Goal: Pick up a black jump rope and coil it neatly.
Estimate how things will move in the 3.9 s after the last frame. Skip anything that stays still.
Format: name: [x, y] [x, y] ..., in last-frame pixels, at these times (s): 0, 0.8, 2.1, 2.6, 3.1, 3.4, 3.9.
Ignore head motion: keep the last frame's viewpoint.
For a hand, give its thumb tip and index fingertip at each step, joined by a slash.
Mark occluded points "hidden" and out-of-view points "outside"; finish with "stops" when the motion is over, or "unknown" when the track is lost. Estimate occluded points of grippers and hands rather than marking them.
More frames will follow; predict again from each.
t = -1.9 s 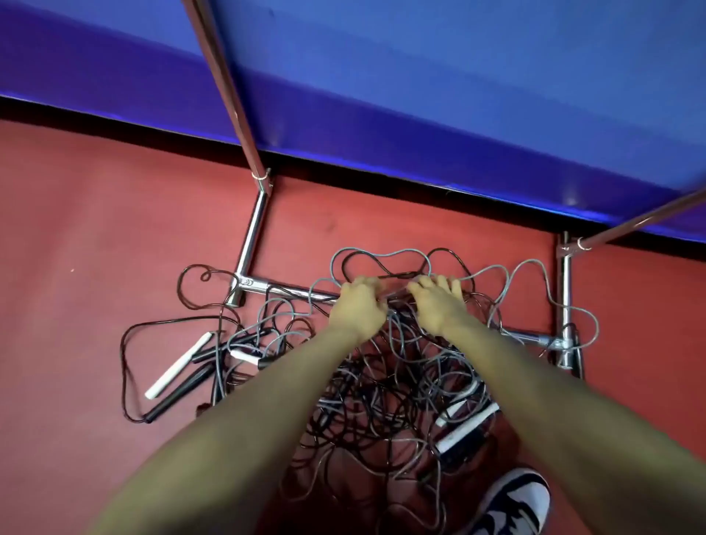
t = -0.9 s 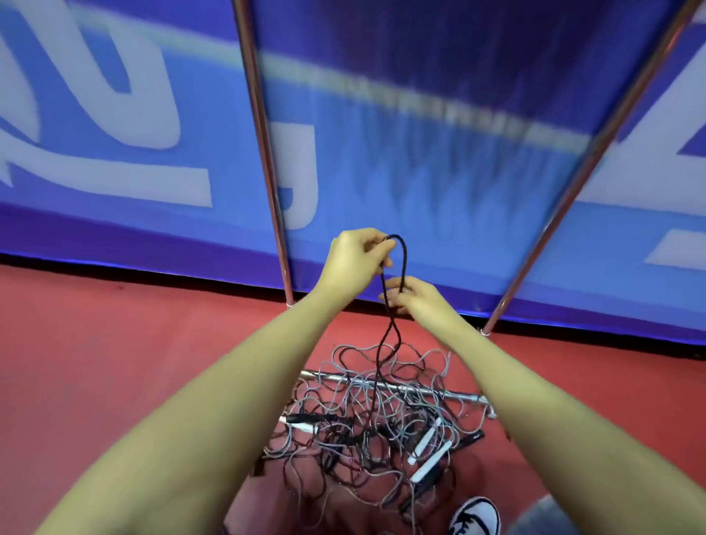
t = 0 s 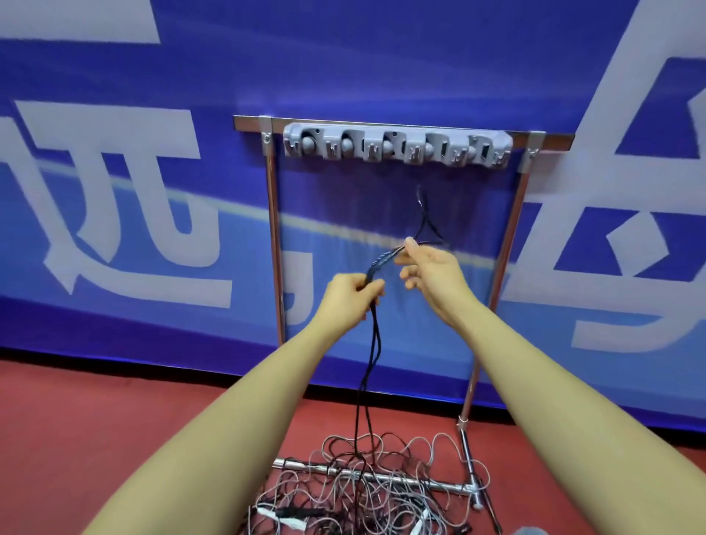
black jump rope: [375, 314] [364, 306] [358, 298] [378, 294] [391, 293] [394, 299] [357, 325]
left hand: [378, 284]/[382, 297] [367, 296]/[362, 306] [367, 249]/[360, 267] [348, 284]/[360, 271] [368, 279]/[365, 288] [395, 279]/[396, 283] [367, 221]/[370, 242]
right hand: [404, 241]/[394, 255] [383, 229]/[370, 246] [348, 308]/[345, 306] [383, 265]/[381, 279] [408, 250]/[404, 261] [413, 218]/[407, 229] [362, 301]/[356, 310]

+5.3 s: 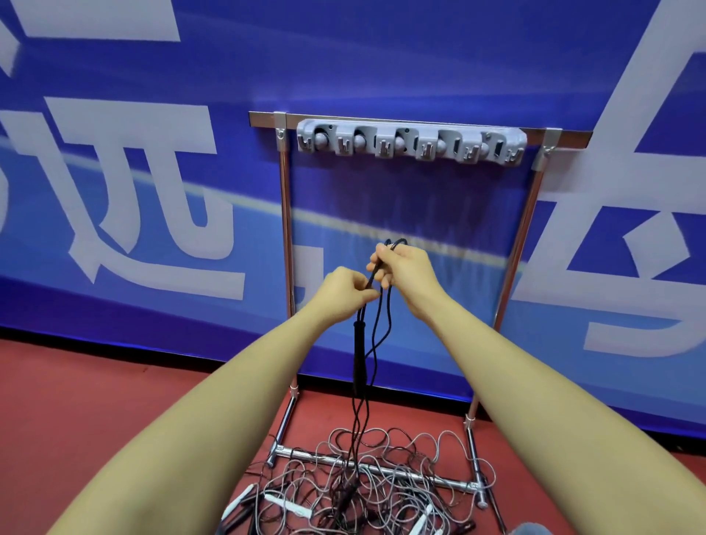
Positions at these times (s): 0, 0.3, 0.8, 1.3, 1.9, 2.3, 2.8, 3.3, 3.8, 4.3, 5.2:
black jump rope: [366, 331] [361, 315] [372, 303] [389, 308] [365, 305] [372, 296] [368, 294] [367, 281] [373, 288] [360, 295] [344, 303]
left hand: [373, 294]/[361, 300] [370, 252]/[361, 267] [362, 280]/[363, 266] [379, 309]/[386, 296] [367, 254]/[367, 265] [360, 282]/[359, 300] [376, 273]/[357, 250] [351, 289]/[338, 273] [343, 302]/[341, 293] [342, 300]/[341, 291] [360, 277]/[349, 287]
right hand: [379, 246]/[372, 262] [357, 312]/[358, 298] [372, 258]/[370, 273] [415, 232]/[394, 248] [378, 279]/[371, 284] [399, 243]/[389, 247] [384, 268]/[375, 268] [389, 260]/[382, 265] [385, 264]/[382, 274] [368, 282]/[352, 282] [368, 285]/[370, 318]

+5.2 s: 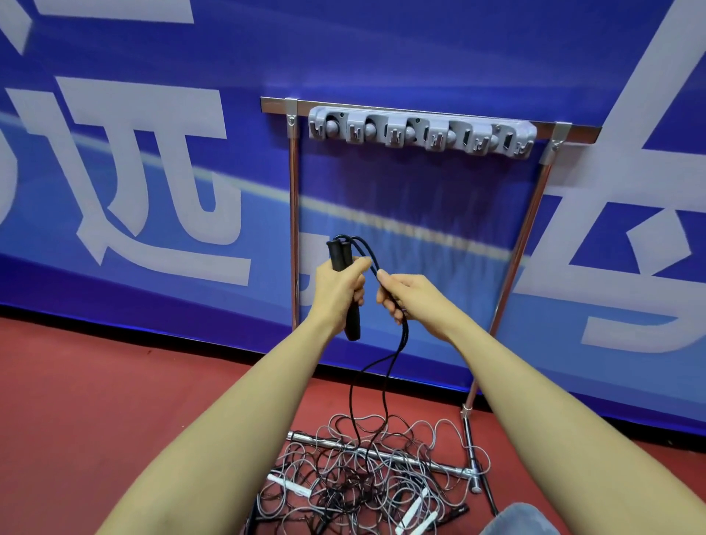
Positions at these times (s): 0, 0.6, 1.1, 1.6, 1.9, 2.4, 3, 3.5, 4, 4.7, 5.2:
black jump rope: [353, 287] [363, 283] [383, 275] [391, 295] [380, 301] [379, 292] [371, 277] [385, 298] [376, 255] [378, 313] [372, 238]
left hand: [369, 263]/[359, 271] [357, 246]/[352, 257] [343, 246]/[308, 232] [356, 289]/[360, 285] [342, 287]/[348, 288] [334, 302]/[341, 292] [334, 278]/[338, 273] [353, 285]/[350, 287] [346, 272]/[348, 263] [345, 296]/[348, 298] [346, 250]/[341, 247]
right hand: [377, 270]/[378, 302] [388, 260]/[376, 297] [426, 253]/[416, 282] [410, 259]/[416, 293] [397, 292]/[390, 299] [409, 281]/[402, 291] [416, 283]/[408, 272] [388, 269]/[399, 271] [388, 300]/[390, 308] [381, 287]/[389, 287] [384, 284]/[394, 313]

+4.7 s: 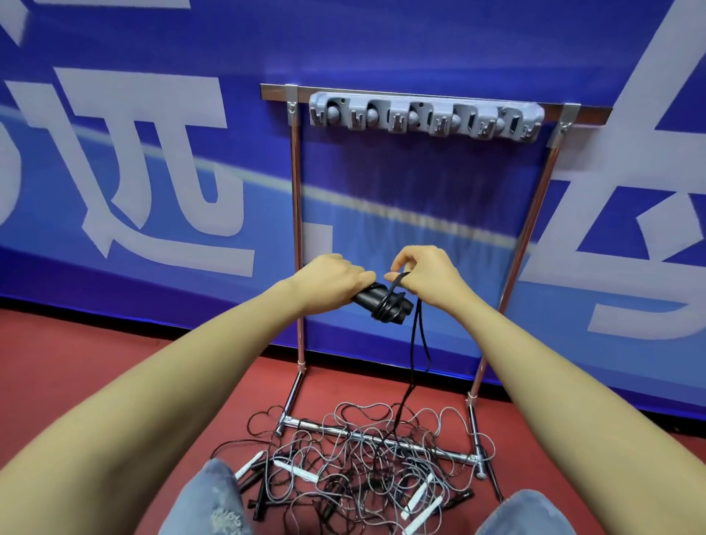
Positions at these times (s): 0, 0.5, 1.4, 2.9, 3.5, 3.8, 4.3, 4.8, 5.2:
black jump rope: [382, 301] [375, 226] [377, 306] [389, 291] [389, 231] [376, 260] [381, 299] [390, 264] [376, 239]
left hand: [348, 285]/[351, 286] [349, 238]/[343, 235] [330, 286]/[342, 290] [351, 271]/[356, 275] [365, 254]/[362, 250] [339, 268]/[347, 262] [332, 290]/[346, 287] [369, 263]/[370, 255] [344, 255]/[346, 246]
right hand: [385, 275]/[393, 275] [388, 272]/[398, 301] [386, 252]/[402, 255] [394, 251]/[413, 264] [382, 279]/[394, 285] [396, 275]/[388, 281] [388, 243]/[399, 239] [412, 263]/[408, 271] [384, 285]/[391, 290]

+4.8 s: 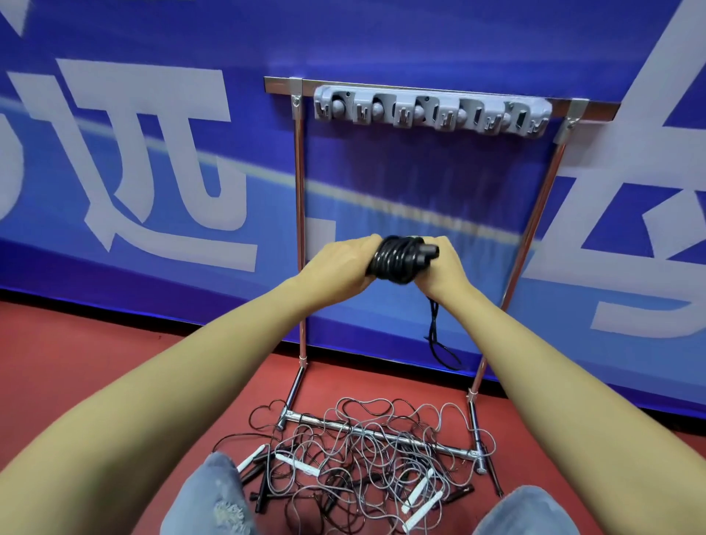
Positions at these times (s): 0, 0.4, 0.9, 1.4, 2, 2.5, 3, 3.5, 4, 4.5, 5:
black jump rope: [395, 259] [381, 234] [373, 277] [381, 303] [384, 213] [371, 273] [375, 303] [398, 239] [376, 234] [388, 301] [386, 272]
left hand: [374, 258]/[376, 250] [349, 250]/[351, 241] [340, 263]/[342, 262] [356, 263]/[348, 276] [362, 232]/[355, 219] [338, 258]/[346, 250] [316, 286]/[331, 282] [394, 256]/[374, 233] [353, 253]/[336, 234] [350, 269]/[351, 272] [370, 261]/[363, 224]
right hand: [416, 258]/[413, 267] [389, 280]/[396, 285] [394, 265]/[394, 274] [385, 252]/[402, 261] [384, 262]/[405, 270] [390, 251]/[388, 250] [399, 259]/[397, 257] [413, 256]/[413, 262] [378, 275]/[396, 279] [367, 284]/[391, 263] [384, 258]/[395, 276]

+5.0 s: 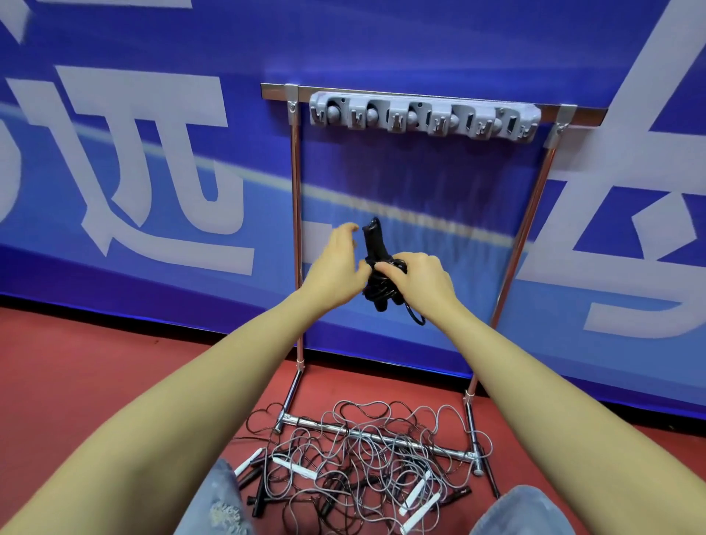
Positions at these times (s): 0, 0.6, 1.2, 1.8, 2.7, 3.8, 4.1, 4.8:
black jump rope: [381, 274] [377, 258] [365, 251] [352, 247] [374, 297] [348, 249] [368, 254] [380, 246]
left hand: [365, 262]/[357, 227] [360, 282]/[365, 252] [345, 263]/[346, 242] [335, 262]/[331, 242] [357, 305]/[367, 285] [360, 264]/[346, 241] [377, 264]/[363, 231] [380, 281]/[362, 235]
right hand: [379, 260]/[389, 277] [374, 273]/[393, 293] [385, 258]/[380, 275] [411, 264]/[407, 258] [393, 239]/[389, 251] [385, 250]/[381, 256] [392, 250]/[379, 244] [395, 252]/[385, 261]

